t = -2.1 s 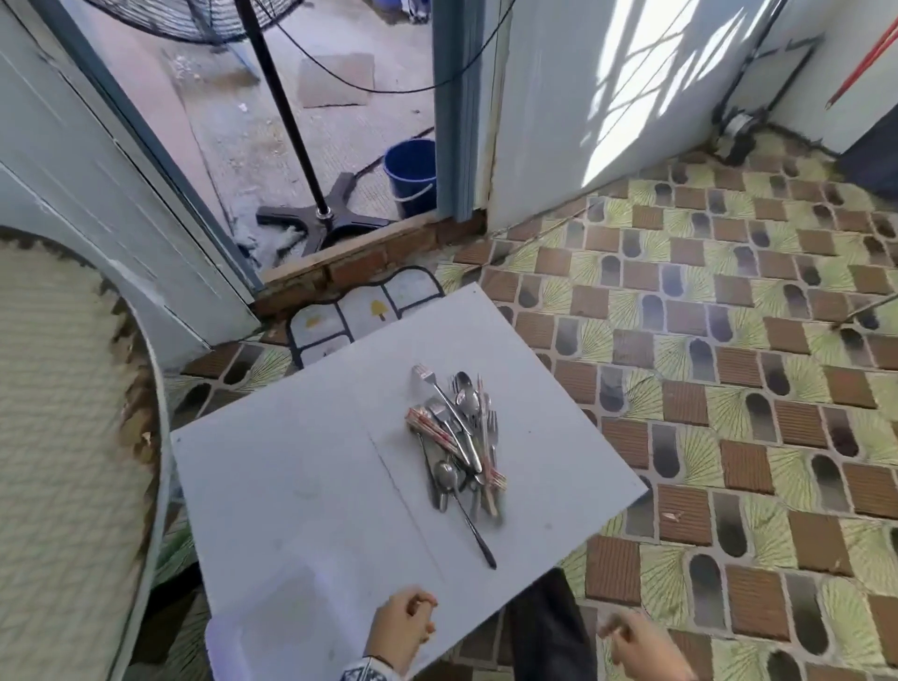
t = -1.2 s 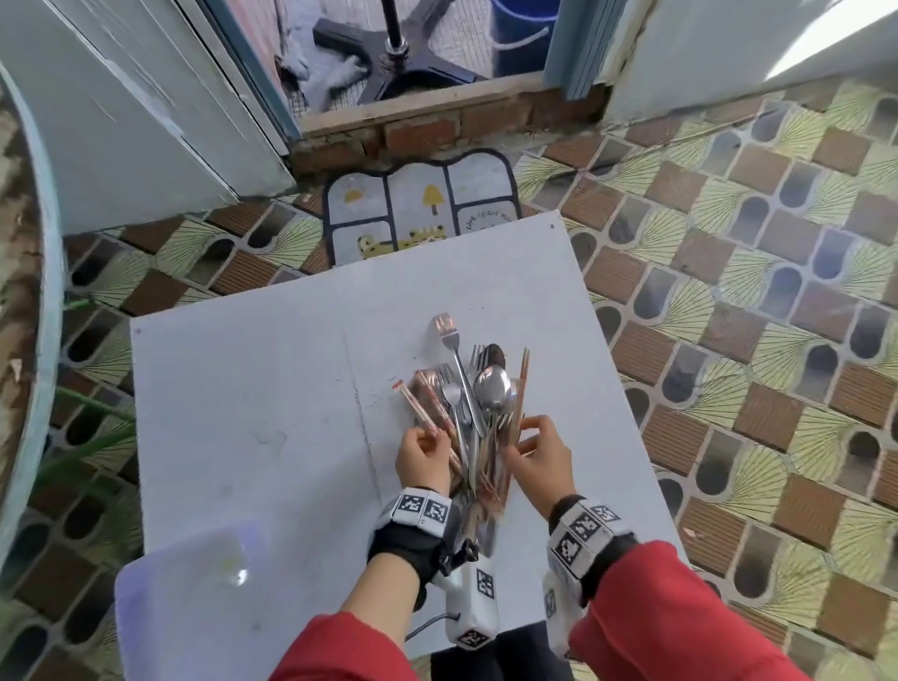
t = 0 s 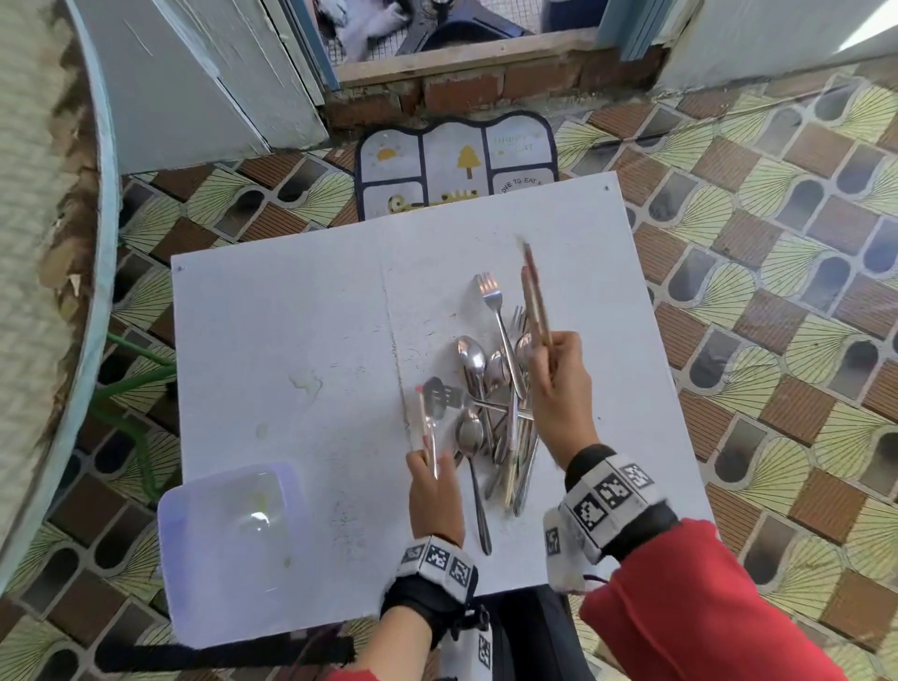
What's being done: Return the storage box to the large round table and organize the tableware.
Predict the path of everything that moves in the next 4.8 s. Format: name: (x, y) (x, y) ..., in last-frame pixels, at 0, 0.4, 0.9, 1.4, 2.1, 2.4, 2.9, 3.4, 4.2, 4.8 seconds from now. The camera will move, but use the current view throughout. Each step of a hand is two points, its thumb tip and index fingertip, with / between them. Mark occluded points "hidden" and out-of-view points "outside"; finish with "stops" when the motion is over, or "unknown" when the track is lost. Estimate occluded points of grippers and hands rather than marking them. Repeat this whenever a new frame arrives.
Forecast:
bunch of spoons and wrapped chopsticks: (431, 428) (453, 442) (413, 425) (470, 375) (469, 382) (431, 385) (421, 399) hidden hidden hidden
bunch of wrapped chopsticks and forks: (537, 309) (490, 376) (486, 347) (509, 306) (589, 385) (539, 362) (515, 362) hidden hidden hidden
left hand: (446, 451)/(440, 463) (462, 467)/(457, 480) (424, 459)/(423, 444) (476, 397)/(468, 392) (457, 417)/(454, 402) (441, 423)/(437, 409) (429, 440)/(423, 422) unknown
right hand: (537, 347)/(536, 349) (498, 420)/(501, 401) (481, 392)/(485, 403) (507, 348)/(519, 332) (584, 424)/(576, 413) (523, 391)/(537, 388) (520, 397)/(514, 396) unknown

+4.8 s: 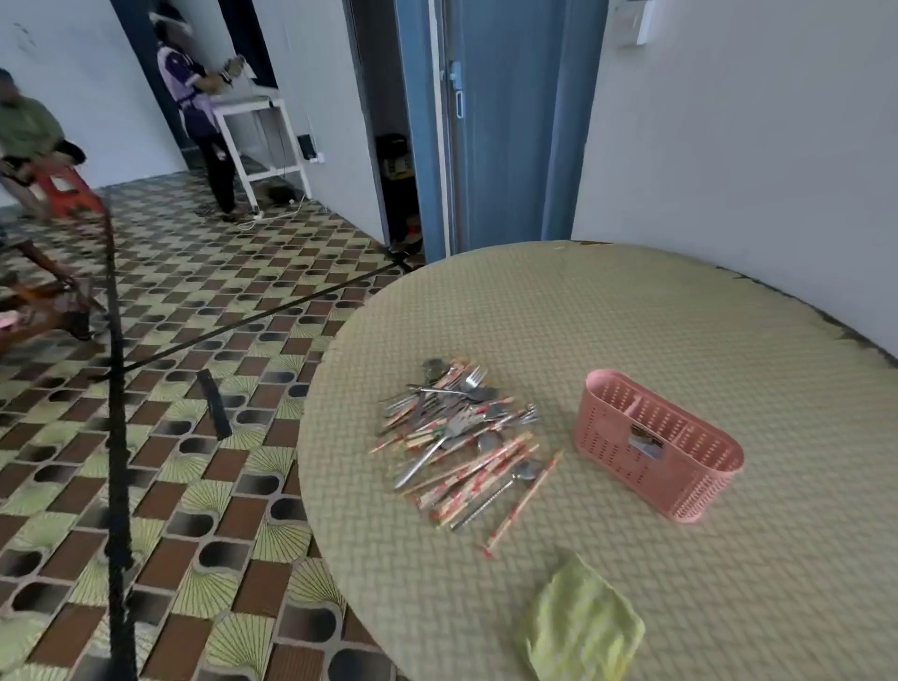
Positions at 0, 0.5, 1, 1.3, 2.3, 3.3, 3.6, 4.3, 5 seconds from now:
bunch of spoons and wrapped chopsticks: hidden hidden hidden (447, 387) (440, 406) hidden hidden hidden hidden
bunch of wrapped chopsticks and forks: hidden hidden hidden (494, 410) (473, 425) hidden hidden hidden hidden

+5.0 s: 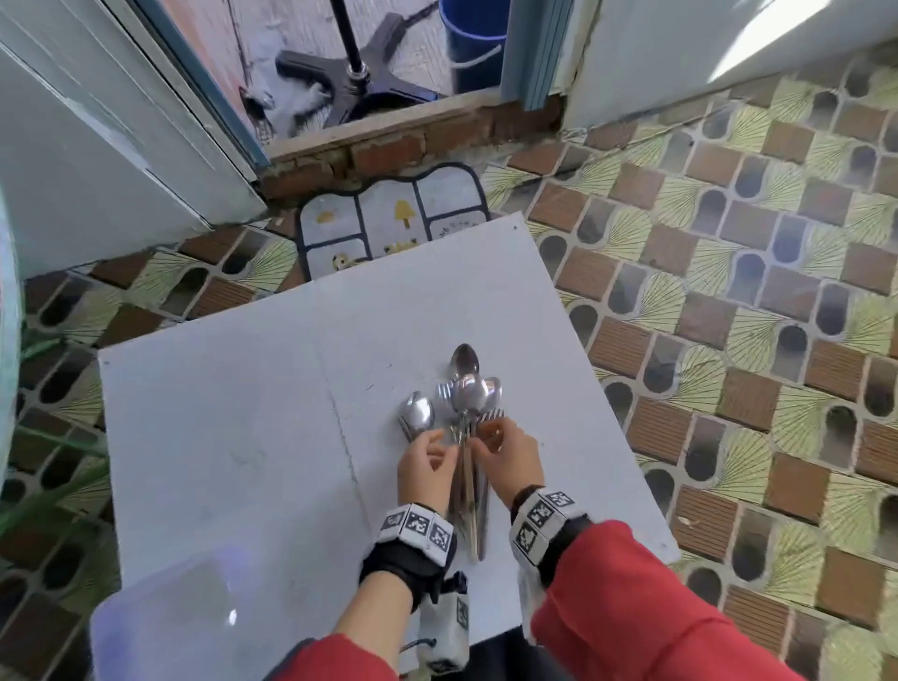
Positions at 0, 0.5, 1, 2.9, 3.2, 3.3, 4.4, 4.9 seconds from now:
bunch of metal spoons and forks: (420, 421) (430, 418) (401, 434) (353, 650) hidden hidden hidden hidden
bunch of spoons and pale chopsticks: (471, 435) (496, 422) (498, 414) hidden hidden hidden hidden hidden
left hand: (452, 444)/(443, 430) (444, 435)/(442, 437) (420, 455)/(399, 461) (345, 669)/(342, 675) unknown
right hand: (473, 440)/(476, 436) (507, 440)/(505, 431) (495, 446)/(494, 429) unknown

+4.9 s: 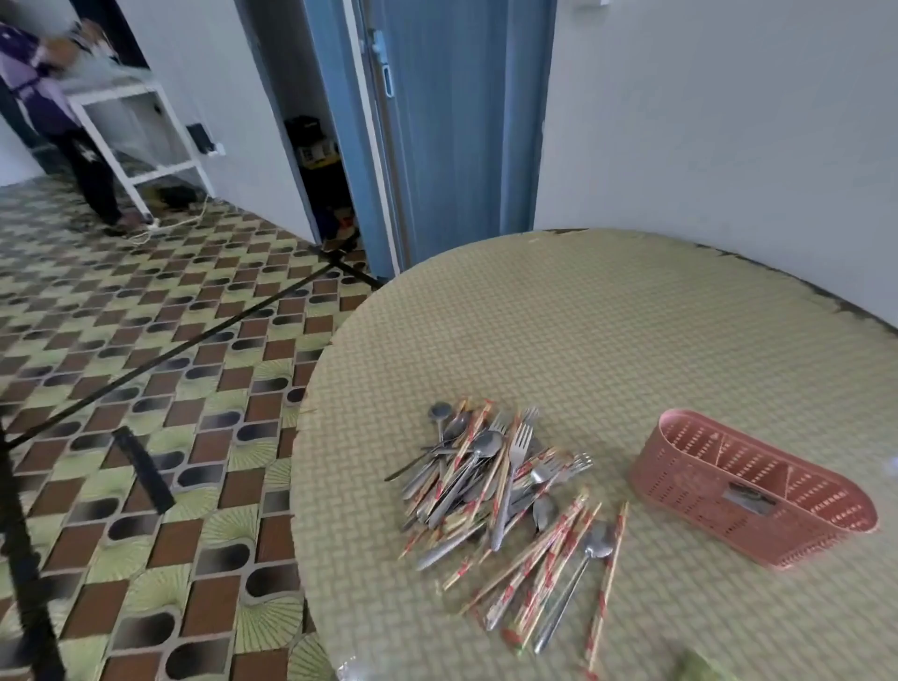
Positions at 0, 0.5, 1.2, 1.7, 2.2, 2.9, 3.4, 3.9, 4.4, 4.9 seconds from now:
bunch of spoons and pale chopsticks: hidden hidden (436, 436) (427, 421) stops

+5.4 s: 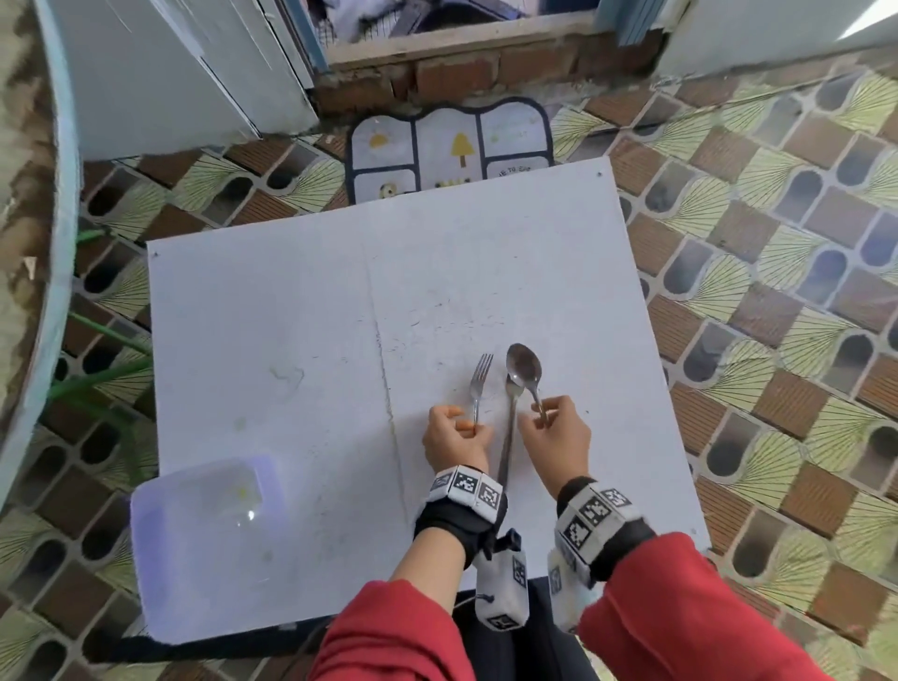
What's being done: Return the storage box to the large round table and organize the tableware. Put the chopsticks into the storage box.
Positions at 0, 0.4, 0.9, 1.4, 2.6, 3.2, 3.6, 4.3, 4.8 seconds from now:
metal fork: (478, 396) (453, 393) (358, 473) hidden hidden hidden hidden outside outside
long metal spoon and fork pair: (533, 396) (501, 395) (556, 431) hidden hidden hidden hidden outside outside
left hand: (487, 426)/(465, 411) (455, 420)/(452, 417) (361, 513)/(363, 520) unknown
right hand: (526, 414)/(535, 410) (494, 422)/(505, 415) (575, 480)/(570, 471) unknown

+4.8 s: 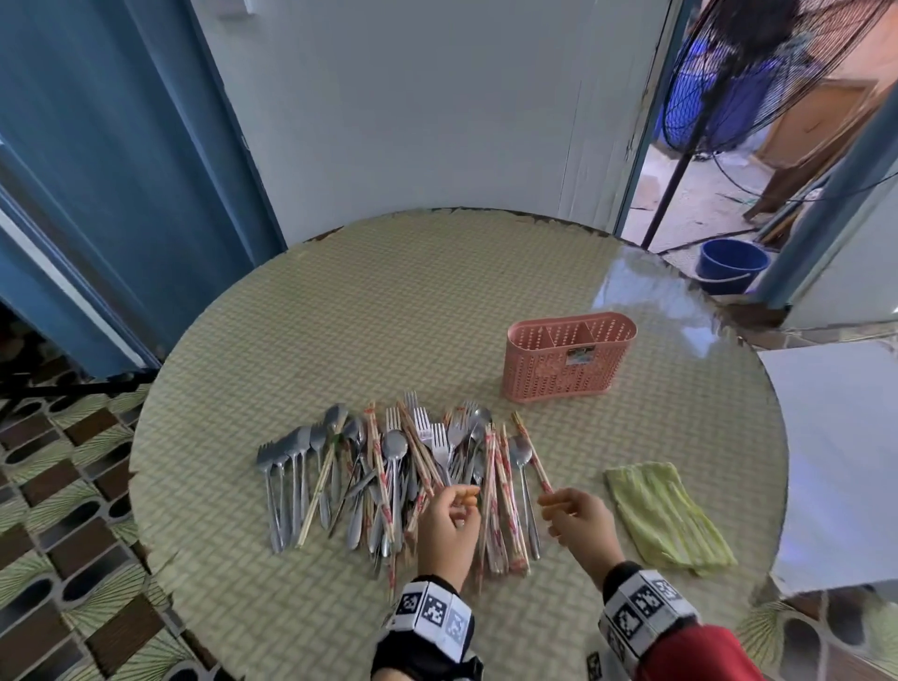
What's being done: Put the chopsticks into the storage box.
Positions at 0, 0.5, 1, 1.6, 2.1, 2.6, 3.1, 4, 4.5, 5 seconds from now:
red-patterned wrapped chopsticks: (490, 484) (490, 463) (475, 458) (474, 460) (501, 462) (518, 386) (605, 252) (607, 325) stops
red-patterned wrapped chopsticks: (537, 463) (531, 451) (548, 442) (516, 454) (540, 439) (584, 391) (670, 251) (622, 327) stops
left hand: (471, 505)/(482, 489) (492, 469)/(486, 465) (482, 462)/(481, 478) (488, 474)/(475, 477) (498, 478)/(488, 473) (527, 392)/(524, 400) (610, 257)/(603, 257) (564, 348)/(558, 311) (481, 455)/(483, 445) (503, 475)/(505, 473)
right hand: (557, 516)/(539, 507) (531, 460)/(535, 457) (553, 463)/(556, 460) (511, 475)/(518, 474) (553, 472)/(546, 466) (578, 390)/(568, 390) (658, 252)/(654, 256) (646, 337)/(656, 301) (534, 441)/(528, 436) (511, 474)/(515, 487)

